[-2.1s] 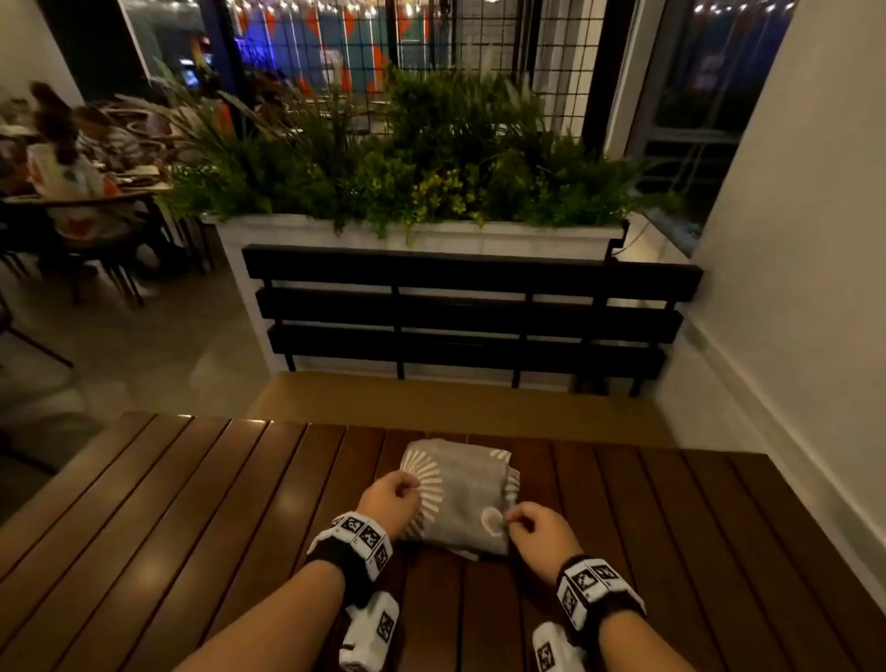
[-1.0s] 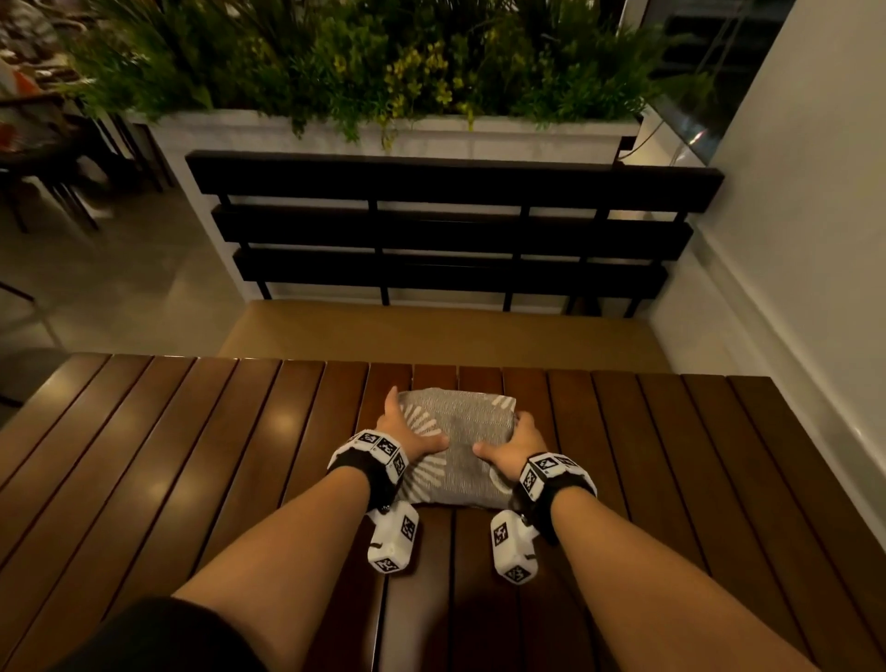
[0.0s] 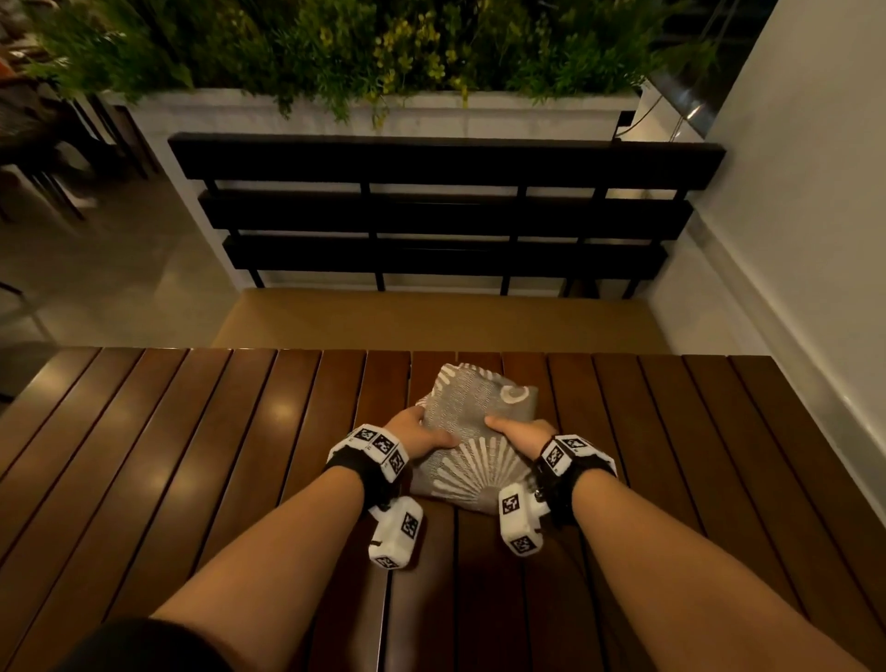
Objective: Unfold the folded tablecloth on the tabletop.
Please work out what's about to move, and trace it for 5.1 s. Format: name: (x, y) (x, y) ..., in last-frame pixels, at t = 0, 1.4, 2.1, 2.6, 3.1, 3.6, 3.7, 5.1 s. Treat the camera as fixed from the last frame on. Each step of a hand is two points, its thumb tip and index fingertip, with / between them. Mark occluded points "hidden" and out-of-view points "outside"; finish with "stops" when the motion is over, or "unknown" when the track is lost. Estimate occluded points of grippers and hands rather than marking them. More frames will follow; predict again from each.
gray tablecloth with sunburst pattern: (475, 438) (471, 547) (460, 547) (421, 557) (427, 545) (430, 540) (431, 540) (494, 551)
left hand: (461, 440)/(442, 423) (492, 601)/(474, 541) (430, 610)/(458, 571) (350, 641)/(349, 598) (473, 635)/(397, 621) (478, 626)/(458, 596) (500, 627)/(478, 590) (390, 642)/(385, 534)
right hand: (482, 417)/(505, 437) (503, 574)/(484, 536) (406, 470)/(431, 452) (386, 524)/(351, 510) (460, 473)/(423, 447) (479, 469)/(461, 461) (488, 471)/(466, 460) (375, 468)/(407, 420)

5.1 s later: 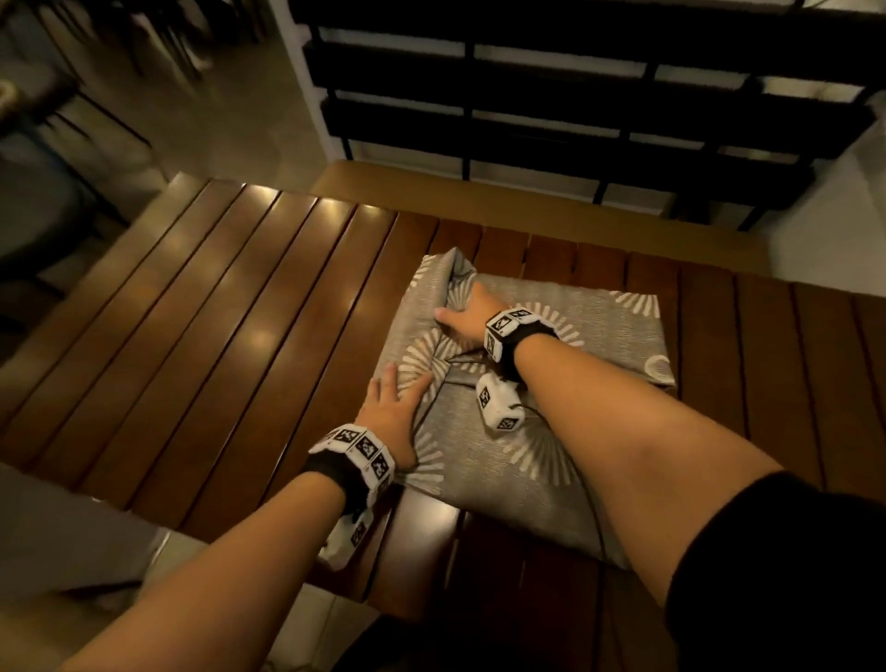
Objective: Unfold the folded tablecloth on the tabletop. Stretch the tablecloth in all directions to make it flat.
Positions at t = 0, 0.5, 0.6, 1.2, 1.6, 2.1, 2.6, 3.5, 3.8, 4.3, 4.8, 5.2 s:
gray tablecloth with sunburst pattern: (523, 409) (509, 396) (503, 398) (454, 396) (477, 414) (503, 456) (501, 456) (506, 413) (511, 416) (511, 416) (520, 383) (531, 383)
left hand: (417, 452)/(428, 371) (388, 443)/(422, 377) (374, 427)/(411, 375) (344, 399)/(341, 342) (371, 449)/(386, 390) (402, 347)/(380, 315) (394, 370)/(382, 350) (430, 199)/(464, 238) (463, 420)/(473, 372) (500, 354)/(493, 333) (573, 269)/(564, 254) (579, 268)/(573, 236)
right hand: (428, 313)/(466, 284) (427, 322)/(459, 270) (421, 318)/(456, 277) (384, 319)/(393, 303) (417, 373)/(440, 330) (578, 376)/(609, 351) (602, 427)/(619, 427) (654, 261)/(630, 277) (554, 391)/(568, 391) (592, 316)/(588, 328) (677, 291)/(669, 258) (678, 294)/(685, 272)

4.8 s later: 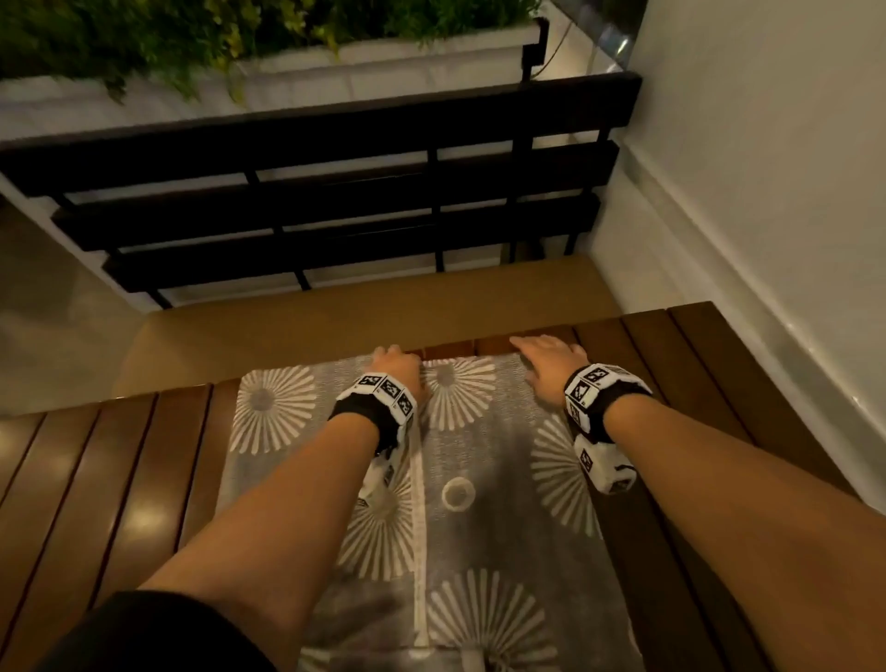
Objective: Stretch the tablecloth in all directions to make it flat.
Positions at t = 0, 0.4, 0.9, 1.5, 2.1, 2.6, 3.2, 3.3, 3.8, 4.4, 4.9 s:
gray tablecloth with sunburst pattern: (422, 533) (434, 525) (435, 523) (416, 537) (423, 553) (409, 567) (412, 659) (416, 666) outside (422, 647) (429, 608)
left hand: (427, 387)/(415, 369) (434, 381)/(416, 346) (377, 403)/(354, 364) (391, 445)/(367, 386) (411, 612)/(376, 552) outside outside outside outside (445, 627)/(426, 567) (476, 550)/(422, 497)
right hand: (533, 372)/(513, 339) (536, 371)/(534, 345) (409, 382)/(399, 354) (426, 498)/(412, 414) (424, 561)/(453, 542) outside/(467, 624) outside outside outside outside outside

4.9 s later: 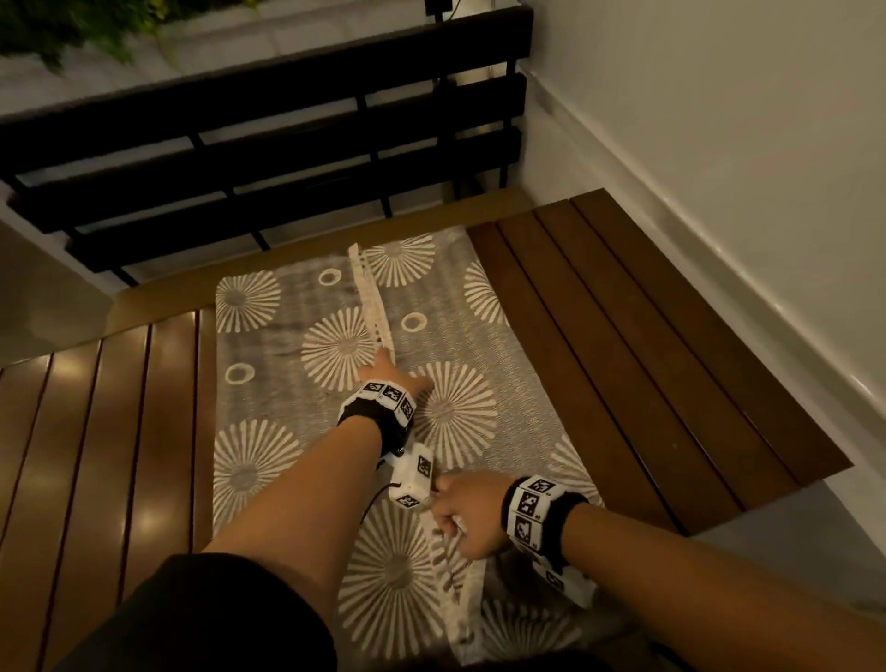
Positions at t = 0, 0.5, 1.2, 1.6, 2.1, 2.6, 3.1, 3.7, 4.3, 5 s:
gray tablecloth with sunburst pattern: (401, 430) (398, 419) (388, 420) (389, 421) (456, 392) (475, 389) (462, 395) (457, 406) (435, 401) (399, 426)
left hand: (429, 378)/(385, 356) (420, 356)/(416, 362) (386, 352)/(414, 316) (401, 334)/(412, 333) (542, 245)/(543, 195) (570, 344)/(563, 332) (541, 376)/(532, 374) (456, 433)/(421, 413) (471, 520)/(428, 452) (205, 575)/(217, 541)
right hand: (470, 544)/(458, 534) (465, 531)/(429, 523) (421, 540)/(453, 519) (443, 519)/(439, 504) (652, 425)/(642, 427) (645, 386)/(633, 379) (633, 345)/(638, 334) (479, 354)/(467, 346) (344, 351)/(365, 296) (262, 342)/(254, 338)

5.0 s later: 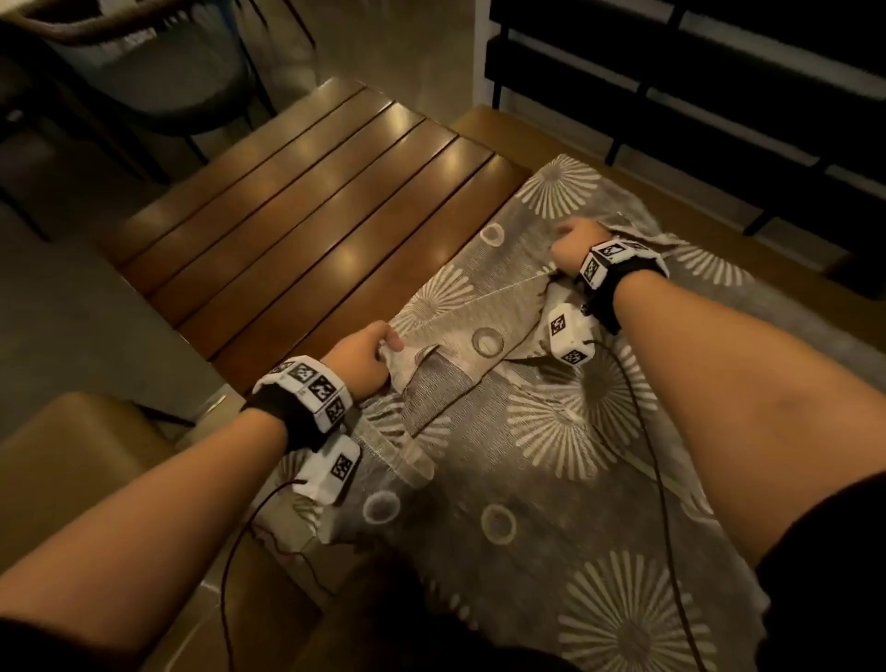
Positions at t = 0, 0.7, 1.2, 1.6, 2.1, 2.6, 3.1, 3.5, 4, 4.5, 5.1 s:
gray tablecloth with sunburst pattern: (581, 430) (415, 306) (422, 318) (394, 309) (376, 294) (435, 332) (471, 360) (498, 361) (533, 362) (549, 406) (538, 406)
left hand: (376, 363)/(400, 351) (260, 299)/(268, 275) (168, 270)/(148, 225) (158, 282)/(137, 268) (143, 276)/(109, 259) (340, 299)/(351, 256) (407, 312)/(433, 271) (442, 335)/(454, 285) (498, 331)/(530, 271) (532, 329)/(555, 285) (489, 384)/(531, 309)
right hand: (559, 249)/(554, 238) (362, 194)/(352, 195) (332, 245)/(346, 211) (249, 232)/(271, 199) (281, 200)/(296, 176) (417, 247)/(426, 246) (520, 404)/(561, 342) (556, 406)/(598, 340) (564, 398)/(637, 365) (540, 416)/(578, 448) (537, 411)/(592, 373)

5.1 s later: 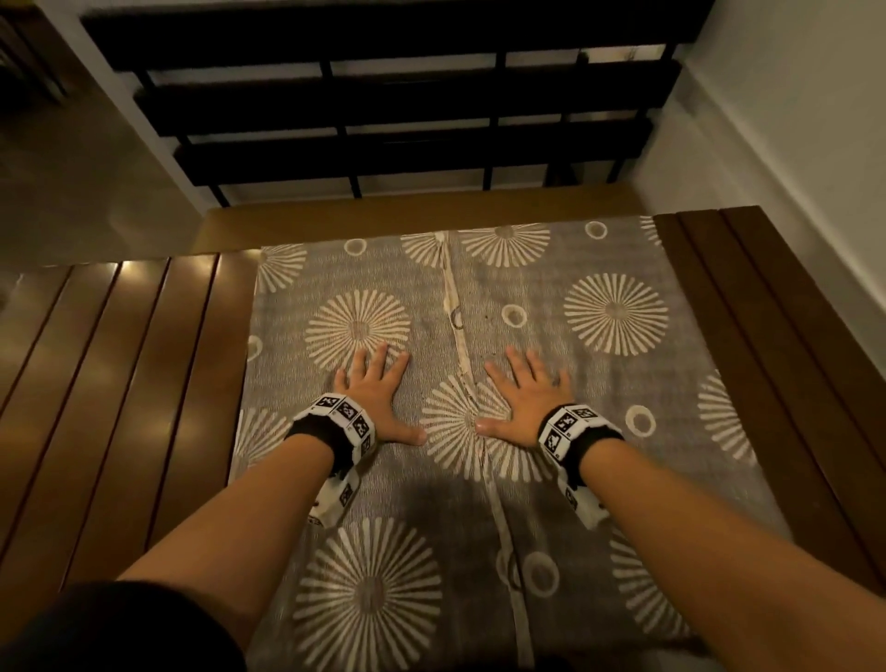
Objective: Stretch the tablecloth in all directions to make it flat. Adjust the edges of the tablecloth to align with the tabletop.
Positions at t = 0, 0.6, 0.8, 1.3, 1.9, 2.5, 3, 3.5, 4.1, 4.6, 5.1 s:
gray tablecloth with sunburst pattern: (473, 423) (477, 422) (474, 417) (466, 417) (301, 441) (124, 461) (121, 469) (114, 464) (266, 439) (308, 447) (356, 430)
left hand: (425, 440)/(405, 354) (502, 452)/(483, 416) (521, 511)/(480, 433) (400, 511)/(407, 494) (29, 560)/(21, 525) outside outside outside (80, 459)/(94, 430) (373, 358)/(370, 335) (419, 356)/(383, 301)
right hand: (478, 428)/(488, 364) (485, 361)/(501, 363) (473, 317)/(477, 319) (399, 267)/(402, 265) (140, 295)/(137, 277) outside outside outside (191, 346)/(200, 330) (354, 474)/(381, 423) (365, 577)/(397, 555)

